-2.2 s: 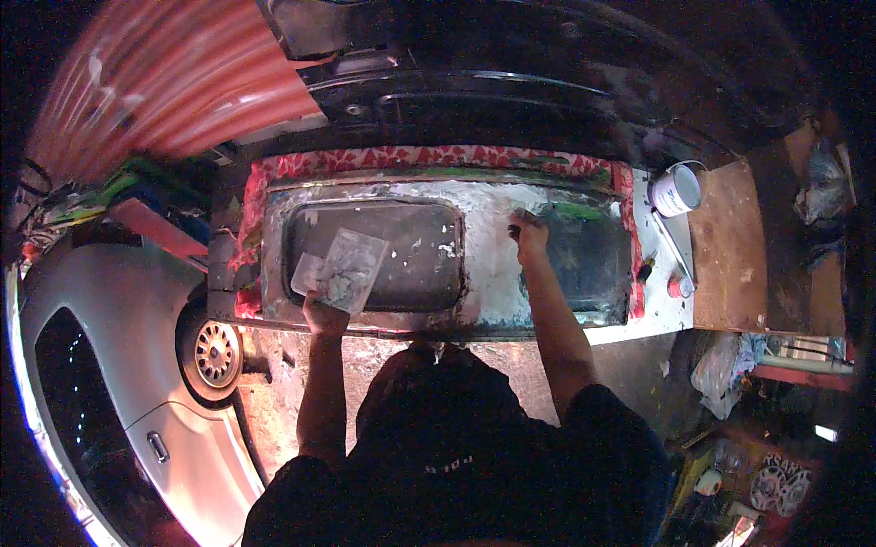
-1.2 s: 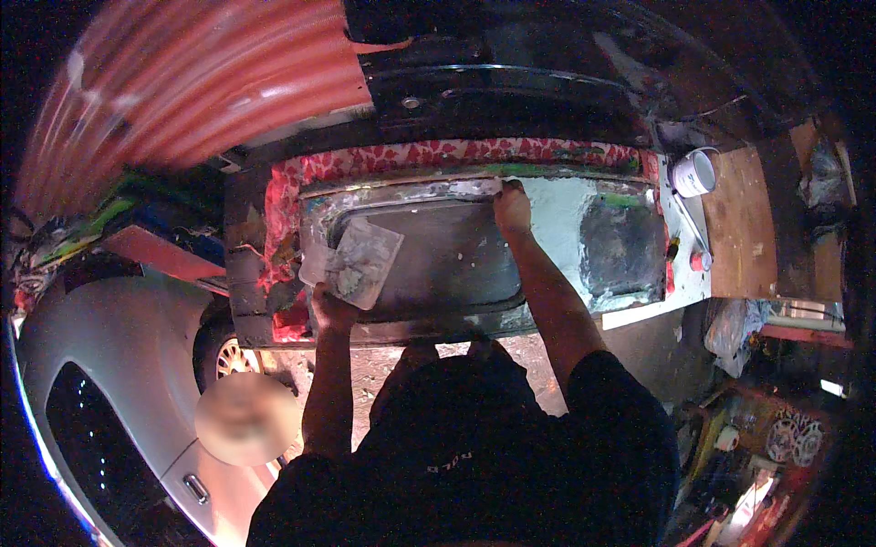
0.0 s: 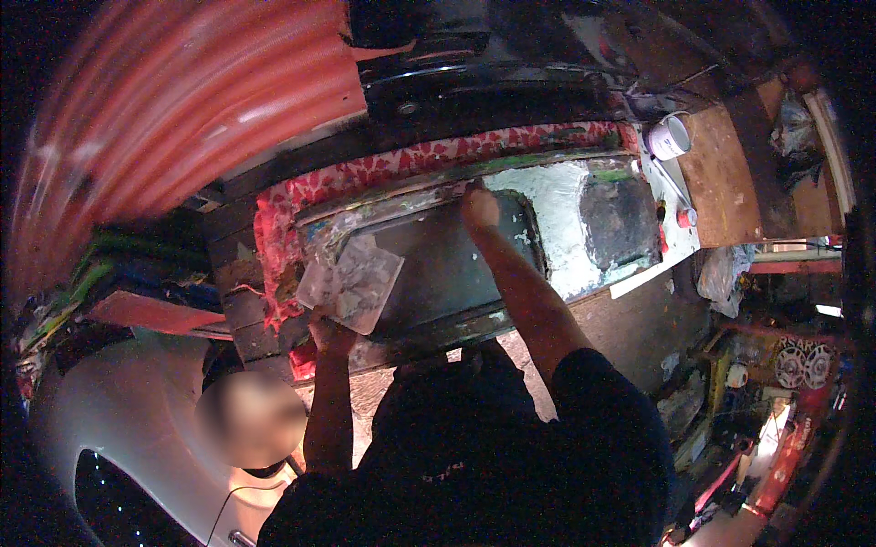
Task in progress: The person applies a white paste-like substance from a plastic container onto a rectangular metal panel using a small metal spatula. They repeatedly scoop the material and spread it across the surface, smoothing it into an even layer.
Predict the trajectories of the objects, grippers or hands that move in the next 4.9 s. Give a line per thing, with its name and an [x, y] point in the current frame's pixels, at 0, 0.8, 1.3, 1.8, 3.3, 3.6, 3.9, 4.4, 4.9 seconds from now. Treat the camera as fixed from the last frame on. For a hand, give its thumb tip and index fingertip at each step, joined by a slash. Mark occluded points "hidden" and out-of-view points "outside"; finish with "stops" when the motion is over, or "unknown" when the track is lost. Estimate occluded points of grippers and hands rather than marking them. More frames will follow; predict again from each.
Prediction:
clear plastic putty tray with spare scraper: [360, 283] [382, 269] [386, 269] [373, 280] [377, 280] [384, 280] [374, 291] [370, 295] [365, 289]
small metal spatula: [467, 189] [506, 181] [489, 182] [468, 187] [499, 187] [485, 182] [472, 186] [447, 195] [480, 193]
left hand: [324, 307]/[334, 277] [350, 294]/[354, 263] [357, 291]/[365, 262] [339, 305]/[348, 276] [345, 306]/[351, 274] [351, 307]/[356, 276] [339, 314]/[353, 284] [336, 316]/[350, 288] [335, 316]/[342, 284]
right hand: [467, 196]/[469, 195] [521, 189]/[519, 180] [497, 188]/[497, 185] [479, 190]/[479, 188] [504, 194]/[505, 184] [492, 191]/[493, 183] [476, 195]/[480, 189] [445, 205]/[449, 199] [491, 197]/[486, 191]

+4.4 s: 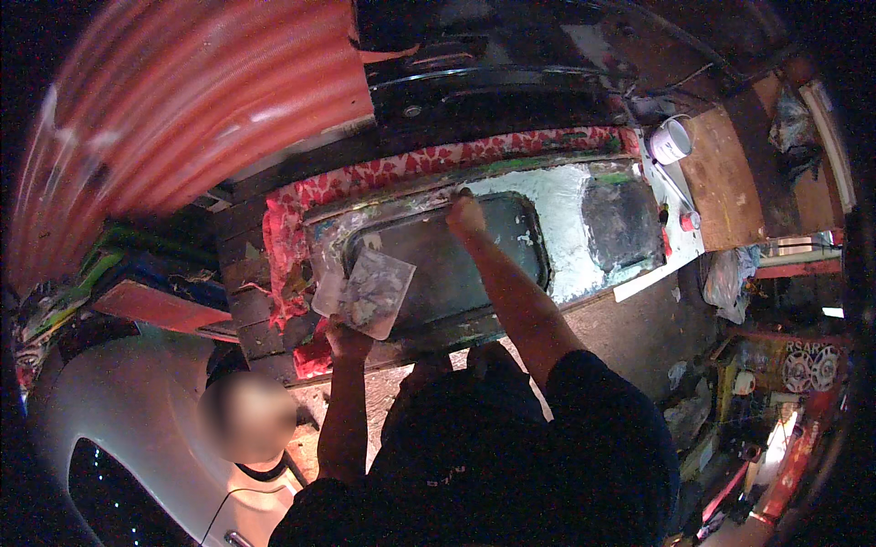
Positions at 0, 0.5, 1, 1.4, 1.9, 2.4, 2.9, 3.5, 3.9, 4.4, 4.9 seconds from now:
clear plastic putty tray with spare scraper: [372, 293] [369, 288] [384, 286] [386, 287] [371, 293] [370, 294] [371, 295] [371, 299] [373, 297] [397, 280] [472, 261]
small metal spatula: [449, 198] [481, 194] [485, 193] [459, 191] [445, 199] [462, 191] [453, 192] [411, 206] [465, 187] [504, 194] [586, 248]
left hand: [339, 313]/[353, 286] [337, 313]/[345, 283] [351, 314]/[357, 283] [355, 313]/[362, 283] [338, 312]/[350, 285] [337, 318]/[346, 287] [337, 320]/[347, 288] [338, 324]/[346, 292] [340, 323]/[350, 292] [364, 305]/[368, 277] [447, 283]/[450, 257]
right hand: [448, 208]/[452, 203] [492, 198]/[487, 193] [495, 199]/[492, 194] [467, 198]/[465, 184] [452, 211]/[453, 202] [471, 201]/[468, 189] [460, 205]/[459, 191] [420, 211]/[418, 207] [470, 190]/[470, 180] [509, 196]/[507, 185] [596, 242]/[594, 240]

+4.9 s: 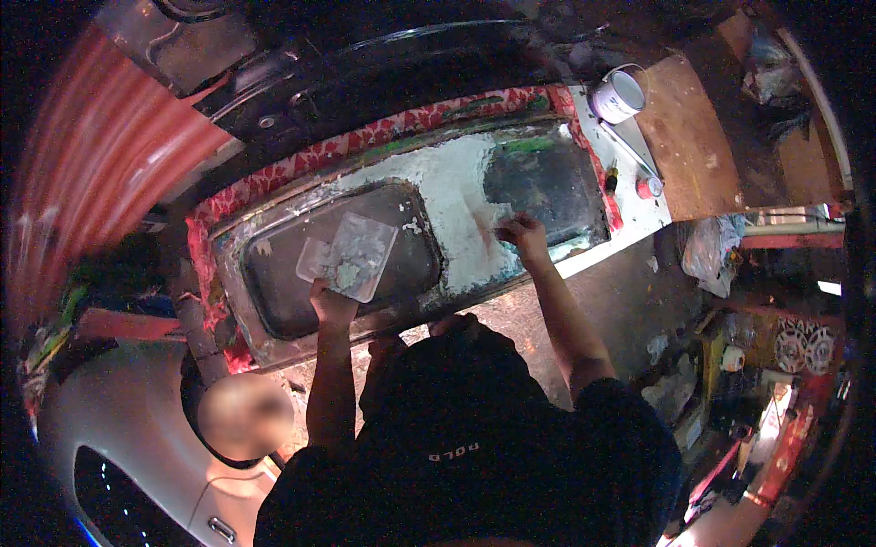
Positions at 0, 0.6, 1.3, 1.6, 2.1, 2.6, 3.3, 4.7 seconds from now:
clear plastic putty tray with spare scraper: [355, 257] [358, 290] [353, 294] [351, 293] [343, 291] [344, 289] [345, 288] [360, 262]
small metal spatula: [494, 230] [420, 165] [394, 171] [402, 173] [399, 163] [395, 166] [437, 161] [429, 186]
left hand: [325, 283]/[335, 255] [330, 315]/[337, 291] [328, 322]/[335, 294] [324, 320]/[333, 290] [316, 316]/[324, 291] [317, 310]/[327, 283] [322, 317]/[328, 287] [334, 290]/[346, 261]
right hand: [506, 223]/[505, 220] [433, 175]/[424, 164] [411, 178]/[401, 167] [428, 185]/[417, 177] [415, 172]/[398, 162] [411, 177]/[398, 167] [450, 170]/[434, 161] [448, 195]/[438, 186]

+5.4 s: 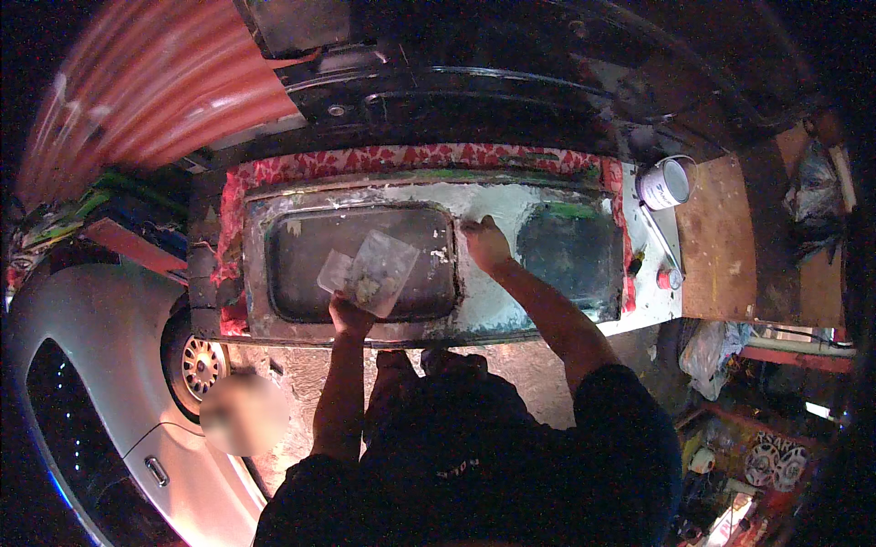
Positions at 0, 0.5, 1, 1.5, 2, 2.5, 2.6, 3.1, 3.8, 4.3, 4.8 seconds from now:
clear plastic putty tray with spare scraper: [376, 272] [374, 273] [376, 271] [350, 281] [322, 284] [308, 277] [308, 276] [311, 277] [323, 273] [326, 273] [341, 278]
small metal spatula: [463, 223] [466, 196] [468, 249] [437, 193] [417, 195] [425, 197] [430, 194] [424, 215] [421, 204] [424, 189] [434, 227]
left hand: [342, 287]/[359, 269] [341, 290]/[356, 269] [343, 287]/[359, 267] [317, 298]/[330, 278] [292, 296]/[306, 278] [274, 297]/[292, 273] [274, 296]/[292, 272] [277, 297]/[293, 271] [289, 292]/[305, 267] [295, 296]/[313, 268] [311, 299]/[327, 276]
right hand: [473, 239]/[468, 232] [477, 209]/[471, 196] [480, 263]/[475, 253] [445, 202]/[445, 190] [419, 209]/[424, 207] [431, 215]/[430, 201] [438, 206]/[435, 193] [433, 224]/[428, 211] [432, 217]/[430, 204] [431, 205]/[423, 188] [447, 233]/[441, 227]

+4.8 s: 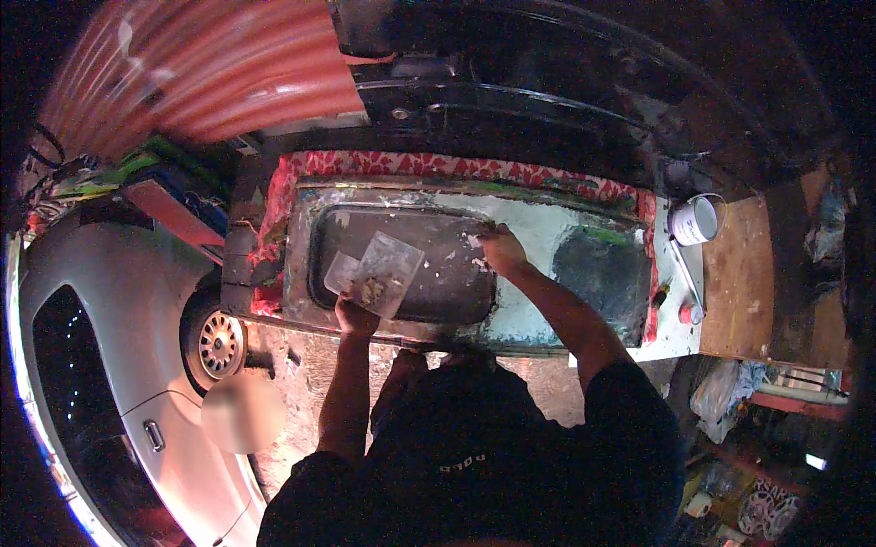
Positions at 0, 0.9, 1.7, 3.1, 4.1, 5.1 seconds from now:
clear plastic putty tray with spare scraper: [382, 273] [365, 260] [332, 251] [333, 255] [341, 273] [369, 263]
small metal spatula: [475, 238] [471, 232] [425, 216] [423, 242] [459, 203] [486, 273]
left hand: [350, 290]/[368, 270] [336, 272]/[353, 256] [302, 262]/[321, 242] [301, 264]/[323, 246] [309, 286]/[328, 270] [333, 275]/[353, 254]
right hand: [487, 245]/[481, 238] [478, 242]/[474, 231] [434, 227]/[433, 216] [433, 252]/[430, 240] [471, 209]/[469, 196] [493, 287]/[496, 278]

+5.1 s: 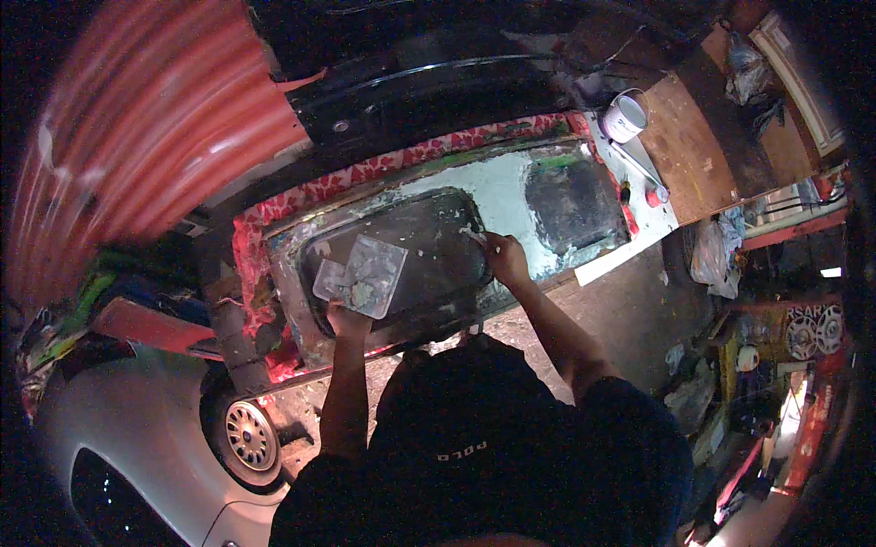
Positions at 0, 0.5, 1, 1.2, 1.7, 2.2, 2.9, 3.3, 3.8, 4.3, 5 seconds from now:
clear plastic putty tray with spare scraper: [367, 276] [388, 293] [404, 300] [397, 294] [387, 285] [362, 293] [375, 292] [394, 283] [397, 280] [392, 275] [427, 253]
small metal spatula: [475, 237] [447, 178] [452, 196] [459, 186] [446, 188] [433, 201] [432, 186] [462, 189] [430, 224] [468, 223] [479, 227]
left hand: [340, 302]/[347, 276] [365, 323]/[370, 297] [381, 329]/[387, 305] [378, 321]/[381, 298] [362, 310]/[370, 289] [337, 316]/[344, 294] [348, 317]/[357, 294] [370, 310]/[375, 288] [373, 308]/[378, 285] [366, 301]/[374, 280] [397, 277]/[404, 247]
right hand: [487, 246]/[485, 237] [459, 188]/[451, 178] [464, 198]/[458, 194] [472, 190]/[462, 182] [452, 194]/[450, 187] [443, 211]/[436, 199] [448, 192]/[434, 188] [479, 192]/[464, 190] [446, 219]/[432, 211] [480, 228]/[475, 220] [491, 229]/[486, 215]

